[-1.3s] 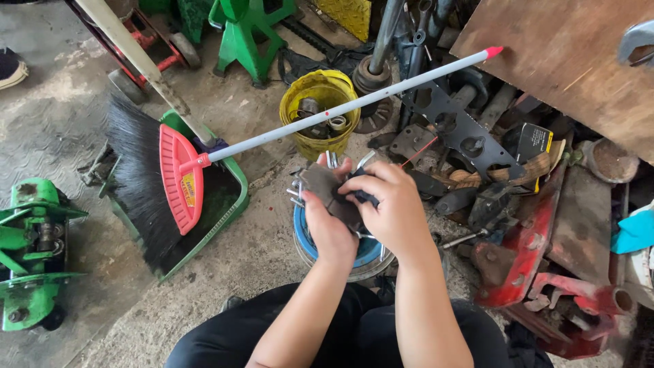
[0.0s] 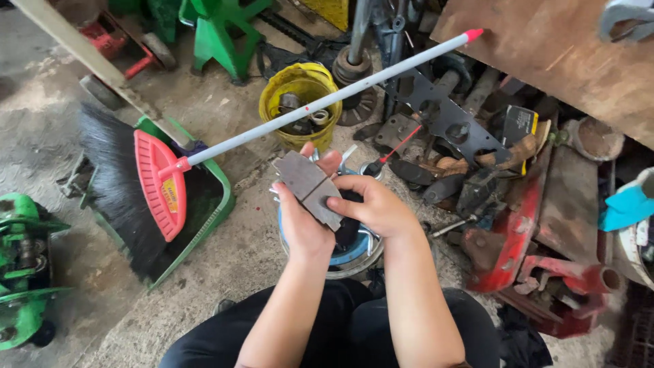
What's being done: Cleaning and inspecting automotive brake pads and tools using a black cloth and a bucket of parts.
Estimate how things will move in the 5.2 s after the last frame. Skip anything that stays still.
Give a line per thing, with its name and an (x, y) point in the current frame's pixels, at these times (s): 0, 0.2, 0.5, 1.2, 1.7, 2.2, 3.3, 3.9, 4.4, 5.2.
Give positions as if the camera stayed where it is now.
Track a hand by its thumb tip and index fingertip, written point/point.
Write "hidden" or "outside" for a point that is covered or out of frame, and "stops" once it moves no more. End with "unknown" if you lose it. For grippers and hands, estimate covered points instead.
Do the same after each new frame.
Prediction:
smooth gray brake pad: (309, 189) (328, 183) (409, 189) (481, 208) (468, 206) hidden hidden hidden (475, 206) (475, 206)
dirty dark brake pad: (443, 189) (443, 189) (443, 189) (443, 189) (443, 189) (443, 189) (438, 180) (466, 179) (389, 173) (305, 179)
black cloth: (347, 227) (363, 234) (414, 242) (447, 241) (447, 245) (450, 225) (445, 226) (450, 208) (371, 224) (366, 198)
left hand: (271, 184)/(307, 148) (290, 184)/(326, 151) (346, 203)/(379, 186) (399, 243)/(410, 241) (389, 241)/(401, 242) (390, 242)/(400, 245) (391, 238)/(402, 241) (408, 221)/(415, 204) (337, 198)/(334, 170) (260, 170)/(292, 141)
right hand: (329, 208)/(323, 194) (348, 199)/(338, 193) (424, 206)/(411, 199) (480, 214)/(470, 215) (466, 212)/(475, 219) (448, 193)/(459, 187) (442, 194)/(451, 166) (485, 196)/(454, 162) (414, 206)/(380, 143) (300, 209)/(321, 159)

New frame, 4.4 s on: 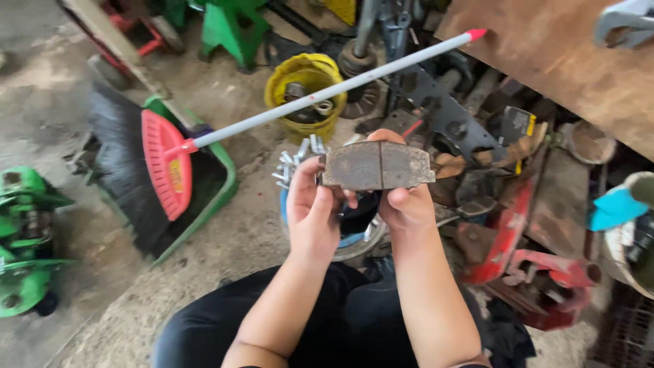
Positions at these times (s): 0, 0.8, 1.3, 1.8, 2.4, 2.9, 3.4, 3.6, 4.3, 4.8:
dirty dark brake pad: (378, 166) (301, 168) (278, 168) (278, 164) (281, 171) (292, 174) stops
black cloth: (360, 213) (357, 189) (356, 179) (301, 177) (359, 163) (347, 172) (354, 165) (341, 173) (353, 169) (344, 181)
left hand: (329, 188)/(328, 161) (257, 158)/(288, 131) (238, 159)/(264, 135) (242, 163)/(276, 137) (238, 161)/(270, 137) (250, 158)/(288, 141) stops
right hand: (400, 197)/(372, 136) (293, 197)/(316, 150) (348, 179)/(352, 158) (312, 192)/(297, 168) (362, 153)/(368, 144) (344, 169)/(342, 157) (368, 149)/(355, 147) (346, 162)/(333, 167) (370, 150)/(353, 155) (346, 162)/(341, 158)

